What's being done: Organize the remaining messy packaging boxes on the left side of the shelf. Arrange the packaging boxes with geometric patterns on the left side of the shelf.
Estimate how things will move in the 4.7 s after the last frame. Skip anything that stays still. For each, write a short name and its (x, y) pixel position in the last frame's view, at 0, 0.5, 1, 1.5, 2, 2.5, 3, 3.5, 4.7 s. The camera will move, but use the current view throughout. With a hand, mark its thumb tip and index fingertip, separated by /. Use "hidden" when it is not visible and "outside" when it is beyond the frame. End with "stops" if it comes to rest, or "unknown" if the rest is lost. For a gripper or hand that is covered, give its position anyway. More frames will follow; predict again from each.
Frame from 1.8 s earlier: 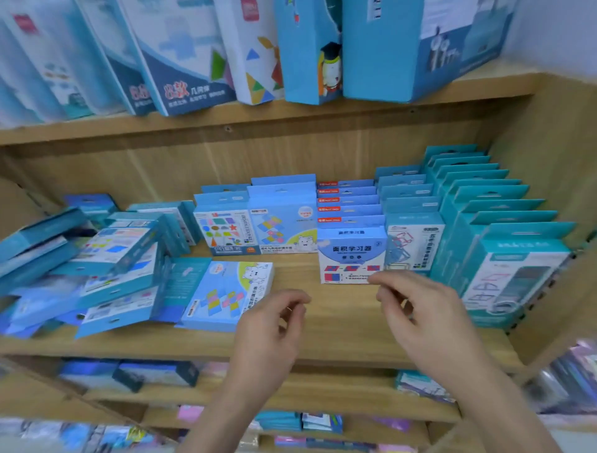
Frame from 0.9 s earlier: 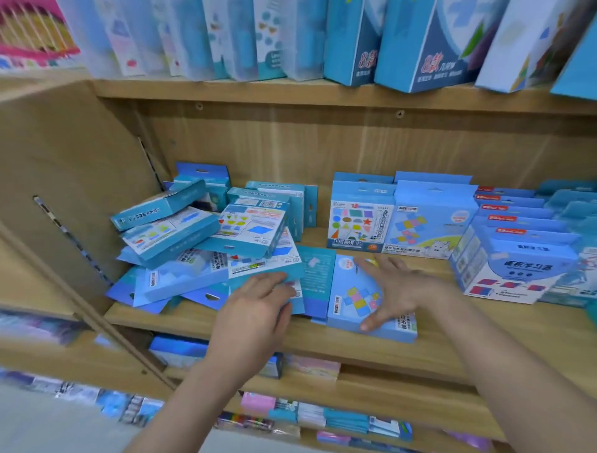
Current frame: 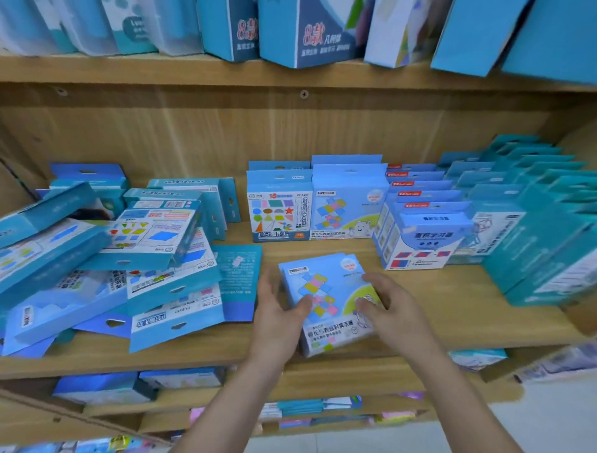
light blue box with cartoon cat and colored squares: (331, 303) (344, 293) (358, 241) (353, 219) (353, 215) (349, 207) (344, 210) (304, 217) (304, 217)
teal box with yellow triangles and blue parallelograms: (42, 215) (42, 215) (42, 215) (42, 215) (42, 215) (42, 215) (42, 215) (42, 215) (5, 156)
teal box with yellow triangles and blue parallelograms: (47, 254) (47, 254) (47, 254) (47, 254) (47, 254) (47, 254) (47, 254) (47, 254) (55, 241)
left hand: (312, 296)/(281, 265) (330, 295)/(310, 265) (338, 243)/(330, 222) (337, 225)/(309, 187) (332, 224)/(330, 183) (331, 234)/(325, 187) (286, 251)/(298, 220) (54, 244)/(74, 239) outside
right hand: (359, 300)/(358, 281) (380, 288)/(385, 256) (433, 259)/(433, 220) (431, 238)/(427, 203) (417, 233)/(412, 197) (366, 229)/(353, 196) (354, 217)/(354, 194) (180, 214)/(182, 187) (48, 247)/(26, 214)

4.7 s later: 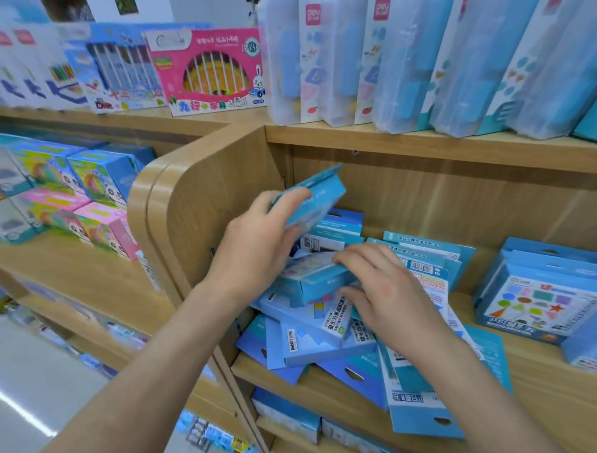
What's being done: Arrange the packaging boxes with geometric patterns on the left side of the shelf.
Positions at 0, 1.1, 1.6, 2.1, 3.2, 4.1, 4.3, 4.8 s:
teal box with yellow triangles and blue parallelograms: (310, 201) (305, 241) (313, 246) (415, 233) (510, 292) outside outside outside
teal box with yellow triangles and blue parallelograms: (315, 276) (444, 253) (475, 255) outside outside outside outside outside
left hand: (298, 225)/(307, 185) (283, 244)/(277, 215) (298, 248)/(303, 224) (407, 221)/(404, 188) (516, 287)/(500, 252) outside outside outside
right hand: (340, 292)/(337, 261) (454, 239)/(502, 211) (483, 241)/(520, 193) outside outside outside outside outside

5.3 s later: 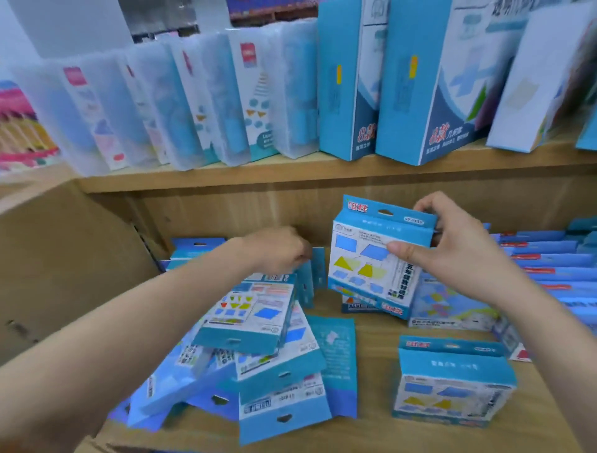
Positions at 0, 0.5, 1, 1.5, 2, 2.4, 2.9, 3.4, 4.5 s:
teal box with yellow triangles and blue parallelograms: (378, 257) (311, 226) (300, 220) (261, 232) (275, 258) (280, 255) (257, 273) stops
teal box with gray line drawings: (303, 266) (283, 267) (282, 271) (283, 281) (274, 277) (271, 270) (268, 250) (213, 225) (327, 232)
left hand: (308, 259)/(306, 263) (302, 258)/(298, 260) (289, 261)/(282, 260) (279, 271)/(280, 276) (277, 263)/(284, 270) (278, 258)/(288, 254) (247, 246)/(264, 220) (193, 235)/(179, 202) (278, 279)/(285, 263)
right hand: (384, 247)/(411, 226) (364, 217)/(381, 196) (361, 212)/(382, 201) (315, 237)/(313, 210) (320, 256)/(317, 222) (337, 257)/(330, 261) (322, 250)/(311, 239) (243, 225)/(242, 208) (338, 244)/(351, 214)

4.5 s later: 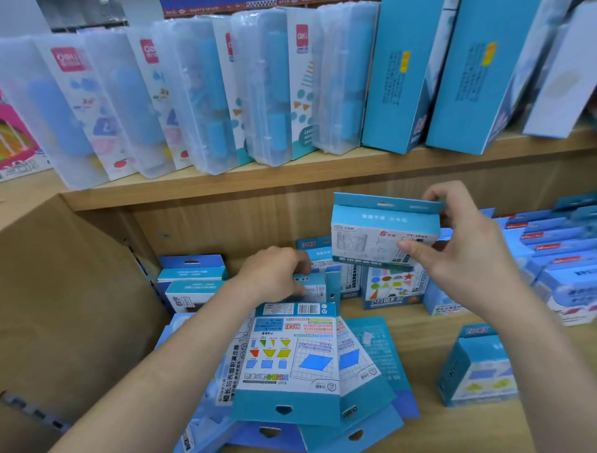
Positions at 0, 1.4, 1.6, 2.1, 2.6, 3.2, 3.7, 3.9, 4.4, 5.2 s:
teal box with gray line drawings: (385, 232) (359, 248) (360, 249) (354, 238) (336, 242) (279, 271) (268, 278) stops
teal box with gray line drawings: (308, 288) (268, 272) (266, 273) (243, 251) stops
teal and white window box with green disc: (194, 295) (194, 295) (194, 295) (194, 295) (194, 295) (213, 298) (213, 298) (213, 298) (186, 237) (278, 263)
left hand: (308, 288)/(310, 270) (250, 264)/(238, 247) (252, 264)/(239, 245) (261, 239)/(268, 239) (292, 256)/(299, 234) (198, 294)/(212, 271) (187, 295)/(209, 271) (191, 296)/(212, 272) (154, 242)/(158, 211) (241, 258)/(228, 228)
right hand: (397, 243)/(421, 210) (375, 261)/(382, 228) (375, 260)/(382, 227) (376, 238)/(385, 212) (356, 241)/(359, 217) (285, 267)/(284, 245) (277, 279)/(273, 245) (276, 280)/(273, 247) (276, 270)/(264, 229) (318, 289)/(323, 265)

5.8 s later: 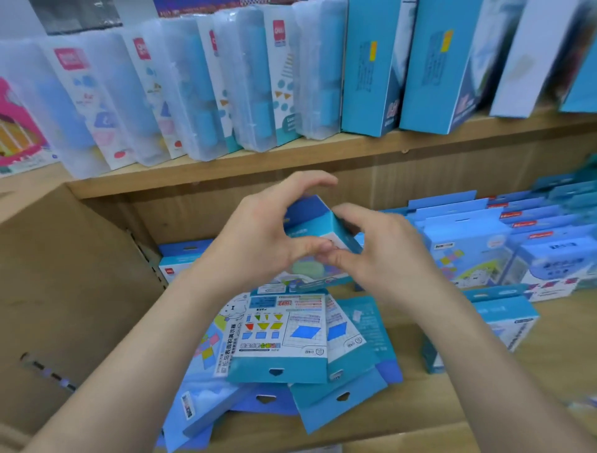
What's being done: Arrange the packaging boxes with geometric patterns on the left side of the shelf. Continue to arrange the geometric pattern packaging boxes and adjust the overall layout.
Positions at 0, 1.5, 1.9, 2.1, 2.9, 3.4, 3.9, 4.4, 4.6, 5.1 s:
teal and white window box with green disc: (312, 248) (308, 222) (356, 213) (355, 214) (246, 231) (189, 250) (203, 274) (207, 276) (206, 276) (192, 273)
left hand: (336, 244)/(337, 184) (214, 275)/(205, 246) (255, 266)/(253, 228) (259, 265)/(256, 230) (214, 223)/(204, 199) (157, 250)/(131, 208) (158, 281)/(162, 251) (165, 278)/(166, 249) (178, 271)/(172, 243) (231, 285)/(234, 272)
right hand: (311, 250)/(329, 232) (327, 219)/(330, 201) (376, 202)/(388, 197) (375, 203)/(386, 197) (264, 215)/(269, 199) (207, 249)/(208, 230) (227, 255)/(211, 242) (285, 248)/(270, 232) (282, 248)/(268, 236) (287, 242)/(284, 227)

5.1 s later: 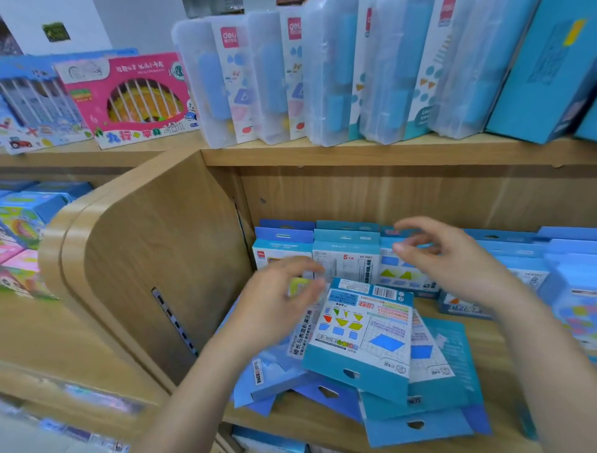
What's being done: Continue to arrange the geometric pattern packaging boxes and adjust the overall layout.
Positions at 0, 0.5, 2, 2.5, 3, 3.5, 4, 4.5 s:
teal box with yellow triangles and blue parallelograms: (547, 408) (547, 408) outside (547, 276) (438, 261) (421, 266) (412, 272) (412, 271)
left hand: (324, 275)/(326, 263) (378, 408)/(371, 332) outside (502, 288)/(500, 257) (354, 253)/(366, 216) (347, 253)/(369, 220) (346, 256)/(369, 224) (391, 267)/(401, 227)
right hand: (389, 245)/(387, 228) (403, 352)/(394, 307) outside (589, 297)/outside (457, 272)/(473, 250) (434, 267)/(438, 238) (421, 269)/(425, 234) (441, 262)/(439, 226)

